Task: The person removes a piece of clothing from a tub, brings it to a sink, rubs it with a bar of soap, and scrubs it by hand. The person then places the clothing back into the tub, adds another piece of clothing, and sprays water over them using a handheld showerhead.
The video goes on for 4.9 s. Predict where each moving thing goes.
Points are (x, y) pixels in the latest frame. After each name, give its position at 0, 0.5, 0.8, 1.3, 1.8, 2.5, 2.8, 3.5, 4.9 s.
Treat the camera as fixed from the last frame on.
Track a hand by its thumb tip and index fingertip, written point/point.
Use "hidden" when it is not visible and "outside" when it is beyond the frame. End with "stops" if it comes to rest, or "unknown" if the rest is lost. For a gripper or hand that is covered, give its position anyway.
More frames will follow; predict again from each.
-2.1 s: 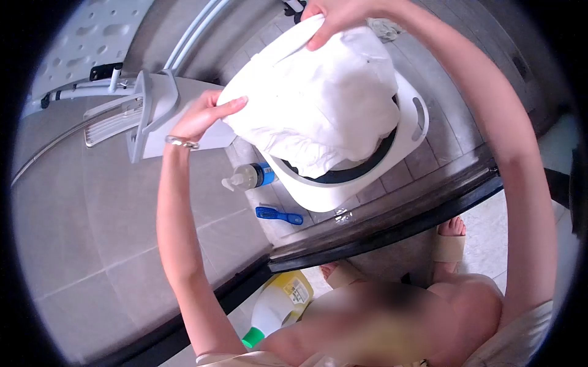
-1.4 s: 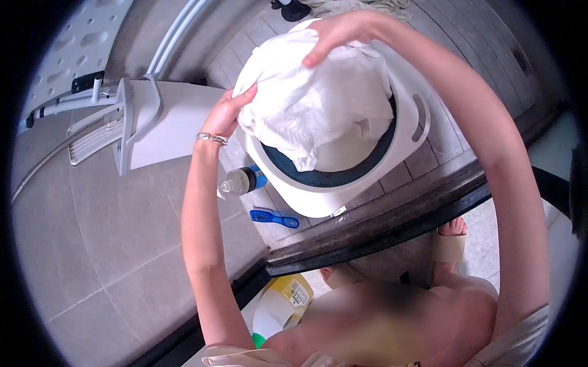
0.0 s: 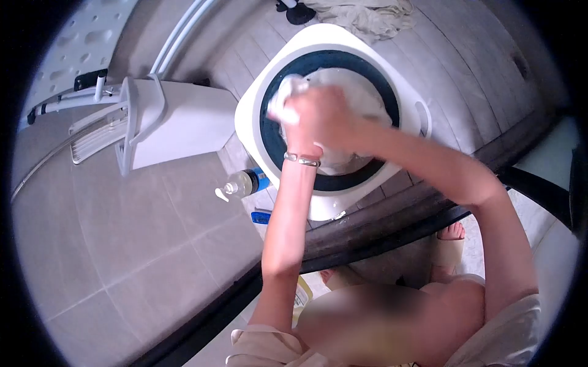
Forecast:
white garment with small black logo: (345, 96) (334, 98) (330, 96) (326, 124) (331, 116) (324, 124) (330, 124) (335, 133) (332, 122)
left hand: (292, 89)/(316, 85) (295, 105)/(308, 98) (295, 107)/(306, 103) (286, 105)/(302, 99) (325, 123)/(319, 130) (308, 116)/(300, 114) (301, 101)/(296, 103) (331, 131)/(325, 131) (315, 119)/(309, 126)
right hand: (276, 118)/(296, 108) (272, 133)/(292, 126) (284, 134)/(291, 124) (290, 75)/(314, 85) (330, 120)/(339, 113) (313, 107)/(316, 86) (301, 95)/(318, 91) (319, 117)/(328, 106) (303, 111)/(322, 90)

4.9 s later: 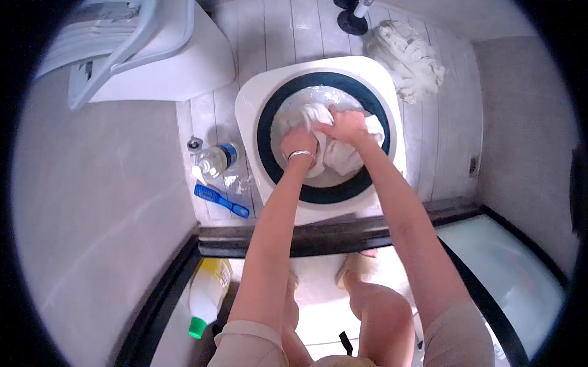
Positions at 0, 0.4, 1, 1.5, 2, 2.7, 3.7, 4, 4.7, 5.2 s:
white garment with small black logo: (329, 145) (335, 182) (385, 266) (429, 274) (468, 302) (491, 309) (486, 350) hidden hidden hidden
left hand: (313, 132)/(302, 132) (289, 204)/(291, 174) (343, 348)/(365, 314) (312, 355)/(290, 332) (285, 325)/(261, 290) (449, 333)/(418, 299) (356, 351)/(337, 304) (404, 359)/(374, 294) unknown
right hand: (315, 125)/(334, 112) (385, 201)/(375, 160) (446, 266)/(436, 259) (501, 275)/(511, 258) (532, 277)/(547, 244) outside unknown

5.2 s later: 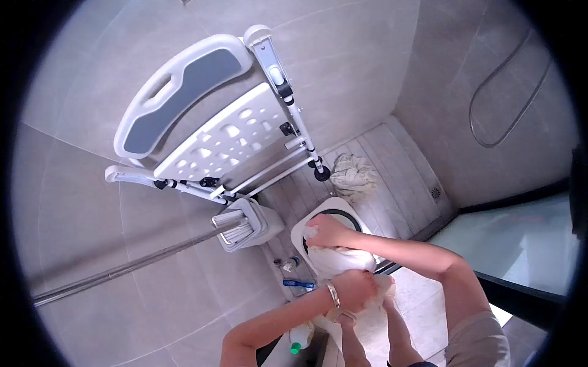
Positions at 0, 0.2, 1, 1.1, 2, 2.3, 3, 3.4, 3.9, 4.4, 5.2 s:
white garment with small black logo: (340, 261) (339, 261) (335, 261) (335, 261) (344, 263) (346, 280) outside hidden hidden hidden hidden
left hand: (361, 309)/(368, 293) (358, 291)/(364, 282) (364, 269)/(366, 262) (365, 271)/(366, 265) (313, 269)/(315, 260) (306, 282)/(313, 270) outside unknown
right hand: (309, 244)/(307, 228) (314, 235)/(311, 228) (323, 242)/(322, 238) (324, 241)/(323, 236) (383, 237)/(366, 240) (381, 242)/(362, 248) outside unknown

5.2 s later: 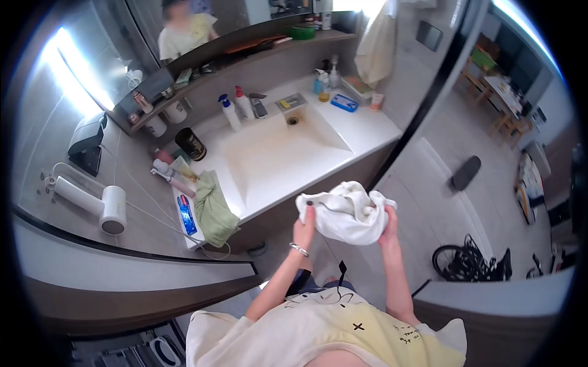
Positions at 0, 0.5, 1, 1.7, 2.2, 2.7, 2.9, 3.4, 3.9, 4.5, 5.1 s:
white garment with small black logo: (347, 214) (291, 141) (291, 115) (291, 119) (289, 148) (276, 136) (283, 139) (284, 130) (286, 132) (288, 138) (293, 133)
left hand: (310, 207)/(314, 216) (252, 144)/(250, 163) (243, 126)/(255, 126) (247, 137)/(253, 138) (245, 157)/(265, 152) (245, 146)/(254, 148) (253, 150)/(260, 153) (249, 151)/(256, 145) (256, 157)/(258, 154) (285, 156)/(282, 149) (291, 150)/(287, 141)
right hand: (385, 205)/(373, 202) (327, 126)/(324, 135) (319, 84)/(319, 88) (325, 88)/(324, 94) (306, 127)/(304, 129) (306, 122)/(304, 127) (308, 120)/(305, 122) (317, 105)/(311, 110) (315, 108)/(311, 108) (305, 109)/(304, 110) (306, 109)/(306, 111)

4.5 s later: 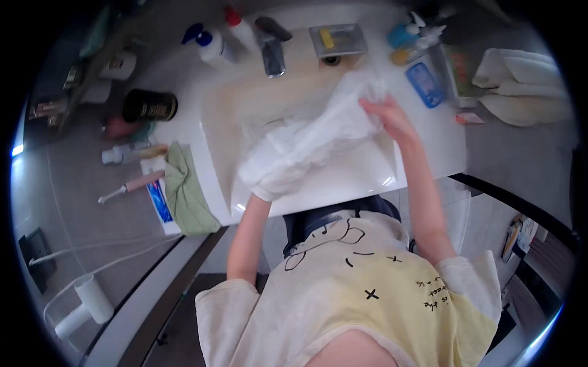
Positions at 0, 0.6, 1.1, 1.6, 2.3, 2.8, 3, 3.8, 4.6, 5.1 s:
white garment with small black logo: (311, 142) (322, 134) (316, 131) (306, 133) (306, 139) (312, 148) stops
yellow bar of soap: (327, 39) (327, 39) (327, 39) (327, 72) (323, 149) (328, 151) (323, 159) (323, 161) (330, 149) (349, 129)
left hand: (297, 167)/(295, 147) (310, 158)/(308, 137) (331, 154)/(333, 139) (322, 143)/(318, 126) (326, 155)/(325, 148) (328, 159)/(328, 148) (330, 161)/(329, 150) (330, 168)/(329, 151) (331, 163)/(329, 152) (334, 158)/(332, 143)
right hand: (364, 106)/(361, 96) (365, 101)/(363, 93) (357, 65)/(363, 62) (322, 34)/(323, 30) (325, 146)/(324, 136) (329, 155)/(328, 146) (326, 160)/(325, 152) (327, 162)/(329, 154) (329, 159)/(328, 150) (343, 131)/(345, 125)

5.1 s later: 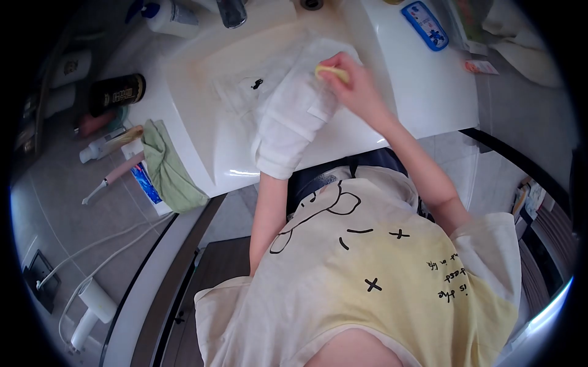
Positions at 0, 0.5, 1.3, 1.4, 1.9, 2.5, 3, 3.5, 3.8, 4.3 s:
white garment with small black logo: (292, 101) (291, 97) (287, 94) (284, 95) (287, 91) (296, 93) (282, 101) (273, 103) (269, 105) (272, 88)
yellow bar of soap: (332, 72) (316, 104) (314, 90) (310, 102) (317, 85) outside stops
left hand: (316, 110)/(312, 92) (313, 109)/(311, 102) (306, 109)/(305, 102) (306, 110)/(305, 103) (311, 105)/(309, 94) (299, 116)/(297, 103) (288, 116)/(288, 101) (275, 130)/(273, 112) (225, 145)/(241, 120) (238, 91)/(254, 80)
right hand: (324, 75)/(327, 69) (304, 92)/(314, 90) (297, 98)/(307, 95) (297, 96)/(308, 93) (303, 83)/(310, 81) outside (311, 76)/(316, 72) (304, 92)/(297, 94) (293, 72)/(285, 71) (235, 96)/(247, 86)

